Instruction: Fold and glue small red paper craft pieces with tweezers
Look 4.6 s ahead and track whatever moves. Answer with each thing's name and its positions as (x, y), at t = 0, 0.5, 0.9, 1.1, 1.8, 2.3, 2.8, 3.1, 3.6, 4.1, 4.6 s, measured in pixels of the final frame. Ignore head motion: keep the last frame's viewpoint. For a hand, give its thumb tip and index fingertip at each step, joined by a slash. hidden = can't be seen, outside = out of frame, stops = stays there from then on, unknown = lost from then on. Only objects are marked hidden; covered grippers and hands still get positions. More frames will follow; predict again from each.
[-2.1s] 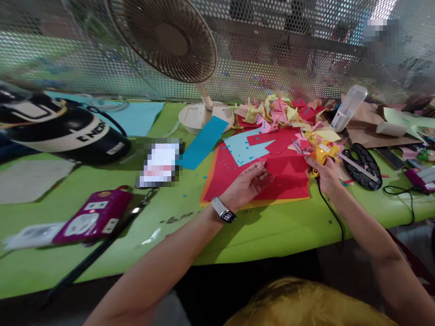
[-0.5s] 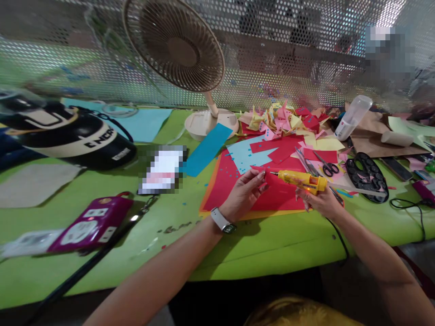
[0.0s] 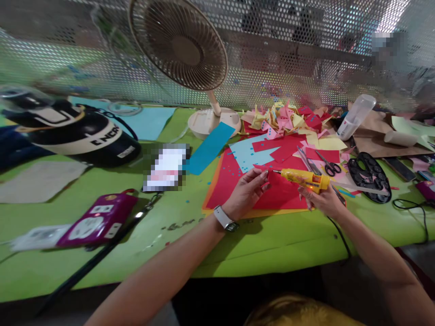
yellow hot glue gun: (308, 180) (308, 180) (308, 180) (308, 180) (308, 181) (309, 186) (384, 169) (365, 185) (363, 189) stops
small red paper strip: (272, 175) (272, 175) (272, 175) (272, 175) (272, 175) (274, 171) (267, 166) (267, 163) (262, 158) (252, 149) (247, 146)
left hand: (265, 174)/(261, 174) (266, 175)/(261, 174) (266, 175)/(260, 175) (266, 175)/(260, 175) (266, 175)/(261, 175) (269, 175)/(265, 175) (260, 169)/(252, 166) (256, 166)/(248, 161) (250, 156)/(241, 157) (238, 147)/(231, 152) (234, 144)/(229, 147)
right hand: (298, 190)/(299, 189) (297, 190)/(298, 189) (296, 190)/(298, 190) (296, 190)/(297, 189) (297, 189)/(299, 190) (301, 195)/(300, 192) (367, 176)/(365, 169) (362, 192)/(367, 179) (365, 197)/(365, 185) (320, 168)/(322, 170) (322, 156)/(324, 156)

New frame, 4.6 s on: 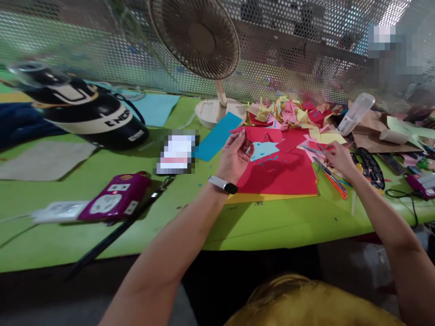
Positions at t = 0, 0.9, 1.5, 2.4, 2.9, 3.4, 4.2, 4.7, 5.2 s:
metal tweezers: (317, 155) (313, 151) (295, 129) (279, 156) stops
small red paper strip: (257, 135) (247, 128) (238, 126) stops
left hand: (245, 132)/(240, 134) (237, 128)/(233, 130) (226, 125)/(224, 127) (228, 126)/(225, 129) (229, 126)/(226, 130) (229, 126)/(228, 130) (232, 128)/(228, 130) stops
right hand: (324, 149)/(325, 149) (306, 151)/(311, 155) (301, 117)/(296, 127) (272, 157)/(272, 158) stops

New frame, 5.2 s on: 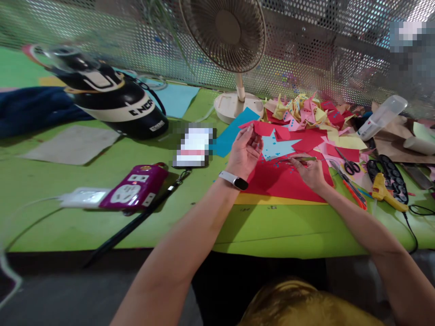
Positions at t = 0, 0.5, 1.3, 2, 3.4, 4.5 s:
metal tweezers: (298, 159) (306, 156) (328, 145) (328, 145) (322, 145) (322, 145)
small red paper strip: (259, 127) (264, 129) (289, 150) (290, 152) (293, 156) (291, 156)
left hand: (252, 126)/(249, 129) (255, 128)/(251, 130) (281, 148)/(274, 149) (281, 148)/(274, 150) (282, 150)/(277, 152) (283, 151)/(277, 151)
right hand: (290, 158)/(288, 162) (295, 156)/(294, 157) (322, 140)/(318, 142) (323, 141)/(319, 142) (323, 141)/(317, 144) (322, 140)/(315, 144)

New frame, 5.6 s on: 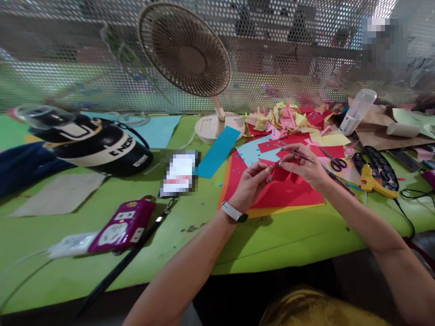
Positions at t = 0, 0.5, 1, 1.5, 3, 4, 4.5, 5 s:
yellow hot glue gun: (372, 183) (372, 183) (372, 183) (372, 183) (372, 183) (372, 183) (369, 179) (361, 159)
metal tweezers: (299, 155) (298, 155) (298, 155) (298, 155) (302, 154) (308, 193) stops
small red paper strip: (279, 171) (279, 172) (279, 172) (279, 171) (278, 167) (257, 147) (260, 151) (270, 157)
left hand: (271, 170)/(266, 169) (271, 170)/(267, 169) (271, 169)/(266, 169) (271, 169)/(266, 168) (270, 166)/(266, 164) (245, 147)/(241, 151) (252, 151)/(247, 154) (262, 157)/(254, 158)
right hand: (281, 165)/(284, 151) (280, 166)/(285, 151) (281, 166)/(284, 151) (281, 166)/(283, 152) (286, 164)/(285, 153) (326, 190)/(309, 182) (375, 190)/(372, 178) (351, 166)/(346, 166)

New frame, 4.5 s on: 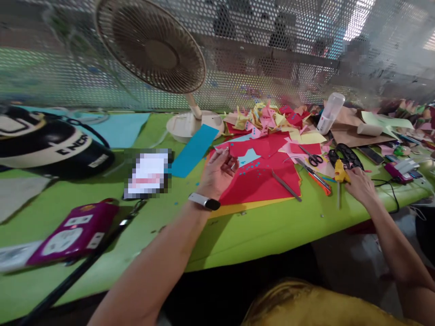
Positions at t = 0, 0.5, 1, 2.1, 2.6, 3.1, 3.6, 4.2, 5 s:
yellow hot glue gun: (342, 172) (331, 153) (286, 167) (287, 167) (287, 167) (288, 168) (288, 168) (326, 160) (343, 170)
small red paper strip: (238, 149) (248, 154) (252, 160) (255, 163) (255, 162) (255, 162) (255, 160) (245, 152) (230, 142)
left hand: (230, 149)/(224, 151) (239, 153)/(232, 155) (244, 159)/(239, 160) (246, 162)/(243, 162) (246, 162)/(242, 163) (246, 162)/(243, 163) (249, 162)/(246, 164) (235, 154)/(228, 153) (219, 143)/(212, 145)
right hand: (348, 182)/(346, 172) (324, 160)/(321, 160) (279, 176)/(279, 174) (277, 177)/(278, 175) (278, 177)/(278, 175) (277, 177)/(279, 175) (278, 177)/(281, 177) (322, 170)/(322, 163) (311, 175)/(313, 176)

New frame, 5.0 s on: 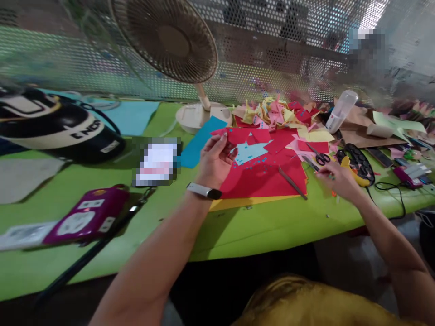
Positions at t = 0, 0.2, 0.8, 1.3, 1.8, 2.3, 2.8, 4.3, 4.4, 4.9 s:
metal tweezers: (293, 184) (287, 178) (287, 161) (272, 163) (278, 163) (282, 163) (282, 163) (294, 152) stops
small red paper strip: (239, 136) (234, 135) (231, 133) (232, 132) (236, 136) (238, 138) (239, 139) (269, 160) stops
left hand: (228, 136)/(221, 138) (224, 134)/(217, 137) (221, 132)/(215, 136) (221, 132)/(214, 136) (225, 135)/(219, 138) (227, 138)/(220, 141) (228, 139)/(221, 142) (260, 159)/(254, 160) stops
right hand: (318, 174)/(319, 176) (294, 187)/(297, 186) (297, 163)/(289, 160) (269, 169)/(270, 171) unknown

